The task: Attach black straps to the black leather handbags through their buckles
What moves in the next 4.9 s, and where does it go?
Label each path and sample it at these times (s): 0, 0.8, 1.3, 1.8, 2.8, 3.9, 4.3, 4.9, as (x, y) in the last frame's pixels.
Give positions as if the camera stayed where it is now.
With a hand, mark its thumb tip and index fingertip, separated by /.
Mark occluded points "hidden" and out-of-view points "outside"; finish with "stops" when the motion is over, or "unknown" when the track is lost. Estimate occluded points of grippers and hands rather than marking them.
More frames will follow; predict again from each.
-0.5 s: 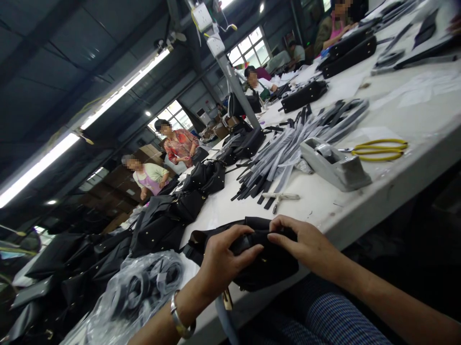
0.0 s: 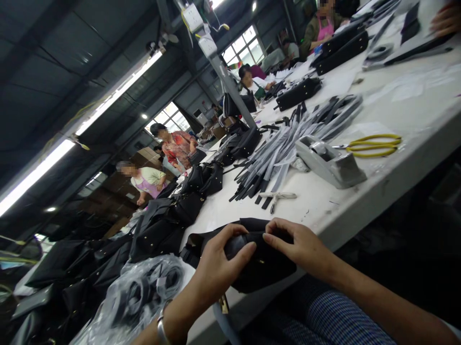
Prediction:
black leather handbag: (258, 264) (245, 262) (241, 258) (244, 262) (244, 261) (244, 260) (235, 258) (238, 255)
black strap with plastic sleeve: (249, 241) (238, 252) (238, 250) (241, 253) (235, 255) (235, 254) (238, 255) (236, 260)
metal tool with white T-handle: (276, 196) (276, 196) (276, 196) (276, 196) (271, 192) (311, 224) (274, 244) (269, 242)
left hand: (253, 244)/(249, 237) (247, 256)/(242, 249) (249, 251)/(244, 249) (250, 257)/(247, 248) (246, 256)/(244, 250) (248, 253)/(245, 248) (249, 256)/(246, 250) (252, 260)/(247, 257)
right hand: (263, 234)/(267, 239) (253, 251)/(259, 257) (253, 246)/(261, 253) (257, 254)/(263, 253) (271, 195)/(273, 195) (278, 228)/(277, 210) (259, 258)/(259, 248) (260, 253)/(262, 256)

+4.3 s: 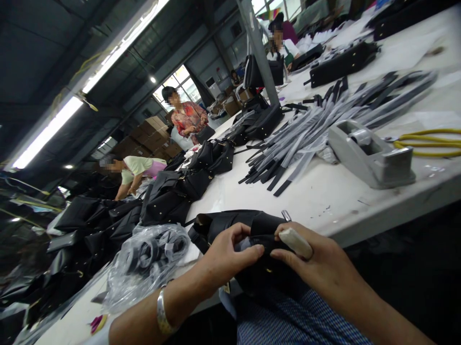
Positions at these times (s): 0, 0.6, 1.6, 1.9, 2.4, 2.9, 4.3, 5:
black leather handbag: (249, 244) (251, 243) (251, 241) (257, 246) (248, 247) (233, 249) (240, 242) (257, 241)
black strap with plastic sleeve: (252, 242) (250, 247) (256, 253) (252, 257) (252, 267) (253, 274) (262, 265) (259, 231)
metal tool with white T-handle: (294, 239) (287, 235) (290, 241) (335, 281) (312, 287) (312, 303) (299, 279) (285, 190)
left hand: (267, 247)/(261, 238) (270, 252)/(261, 246) (265, 257)/(263, 247) (267, 261)/(262, 251) (267, 267)/(259, 256) (268, 272)/(266, 256) (266, 263)/(272, 257) (265, 231)/(263, 223)
right hand: (275, 250)/(275, 239) (276, 244)/(277, 247) (280, 248)/(277, 243) (300, 275)/(290, 284) (278, 287)/(288, 315) (270, 287)/(281, 316) (270, 266)/(277, 290) (293, 196)/(282, 183)

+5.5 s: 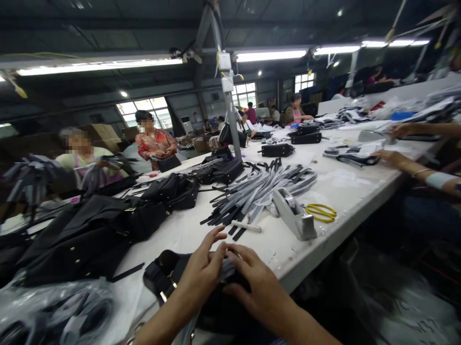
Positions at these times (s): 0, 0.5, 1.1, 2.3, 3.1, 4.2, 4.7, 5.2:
black leather handbag: (212, 292) (210, 306) (181, 275) (181, 275) (200, 259) (167, 280) (157, 281) (158, 290)
black strap with plastic sleeve: (227, 270) (187, 316) (190, 281) (170, 250) (220, 193) (174, 255) (169, 275) (163, 269)
left hand: (225, 243)/(225, 228) (217, 247)/(213, 225) outside (139, 271)/(136, 280) (197, 270)/(201, 257) (132, 250)/(138, 236) (124, 261)/(137, 242) (113, 266)/(129, 246)
right hand: (230, 289)/(222, 256) (229, 268)/(224, 258) (229, 214)/(224, 199) (198, 239)/(202, 220) (219, 212)/(225, 215) (181, 260)/(185, 270) (167, 270)/(182, 288) (165, 265)/(180, 279)

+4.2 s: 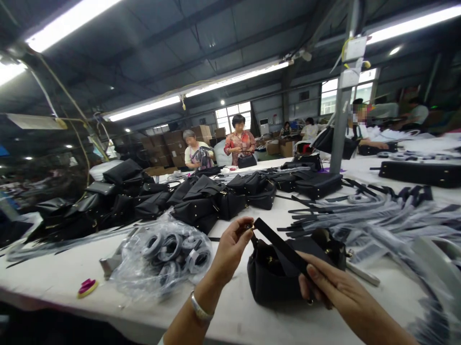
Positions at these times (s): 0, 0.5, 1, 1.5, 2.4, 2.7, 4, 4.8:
black leather handbag: (288, 273) (285, 270) (283, 277) (284, 291) (279, 301) (281, 303) (298, 296) (286, 296)
black strap with plastic sleeve: (287, 252) (278, 267) (273, 258) (266, 240) (245, 233) (236, 241) (371, 246) (373, 254)
left hand: (254, 230)/(254, 219) (252, 236)/(254, 224) (244, 235)/(247, 224) (276, 252)/(282, 242) (290, 249)/(289, 254) (285, 250)/(284, 254) (302, 252)/(302, 235) (309, 253)/(313, 242)
right hand: (303, 263)/(292, 272) (281, 262)/(287, 287) (280, 257)/(286, 277) (279, 239)/(283, 262) (263, 255)/(259, 230) (263, 244)/(248, 234) (321, 246)/(310, 238) (316, 248)/(308, 237)

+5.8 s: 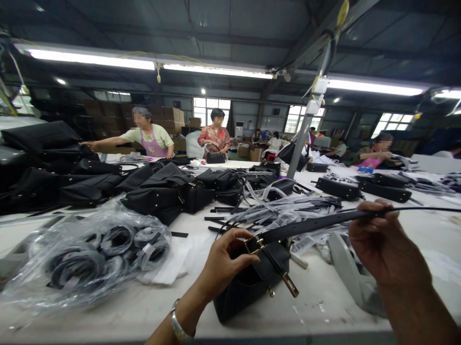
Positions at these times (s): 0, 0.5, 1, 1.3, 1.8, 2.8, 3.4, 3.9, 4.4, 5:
black leather handbag: (250, 278) (251, 285) (250, 289) (246, 286) (243, 277) (249, 277) (244, 284) stops
black strap with plastic sleeve: (324, 222) (313, 252) (277, 253) (258, 249) (225, 249) (286, 228) (247, 255) (267, 272) (243, 261) (240, 259)
left hand: (259, 259)/(253, 239) (252, 254)/(252, 240) (261, 262)/(258, 245) (248, 245)/(250, 241) (180, 259)/(177, 259) (236, 265)/(235, 249) (240, 271)/(236, 255) (245, 277)/(240, 263) (241, 279)/(240, 261) (235, 276)/(233, 258)
right hand: (383, 210)/(378, 207) (327, 232)/(325, 243) (269, 247)/(272, 256) (257, 257)/(249, 242) (258, 245)/(250, 234) (326, 154)/(310, 161) (243, 258)/(259, 274) (241, 264)/(257, 275) (242, 266)/(259, 275) (239, 262)/(250, 278)

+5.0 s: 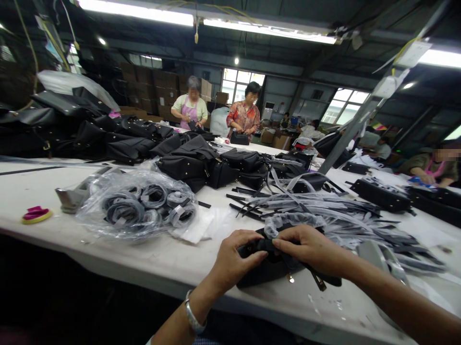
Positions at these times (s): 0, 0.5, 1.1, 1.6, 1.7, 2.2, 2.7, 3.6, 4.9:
black leather handbag: (274, 264) (275, 262) (272, 262) (263, 262) (264, 264) (268, 262) (292, 270) (303, 278) (314, 278)
black strap with plastic sleeve: (272, 240) (273, 240) (268, 239) (261, 235) (263, 235) (232, 251) (312, 224) (329, 227) (341, 230)
left hand: (265, 254)/(265, 237) (269, 256)/(269, 238) (268, 255)/(266, 237) (254, 241)/(258, 231) (253, 240)/(257, 231) (205, 253)/(205, 248) (289, 225)/(293, 226) (310, 239)/(302, 237) (316, 243)/(304, 223)
right hand: (273, 243)/(280, 260) (274, 246)/(291, 259) (270, 244)/(283, 256) (267, 252)/(263, 238) (268, 245)/(264, 240) (282, 236)/(274, 234) (318, 238)/(299, 238) (337, 224)/(315, 218) (328, 250)/(311, 230)

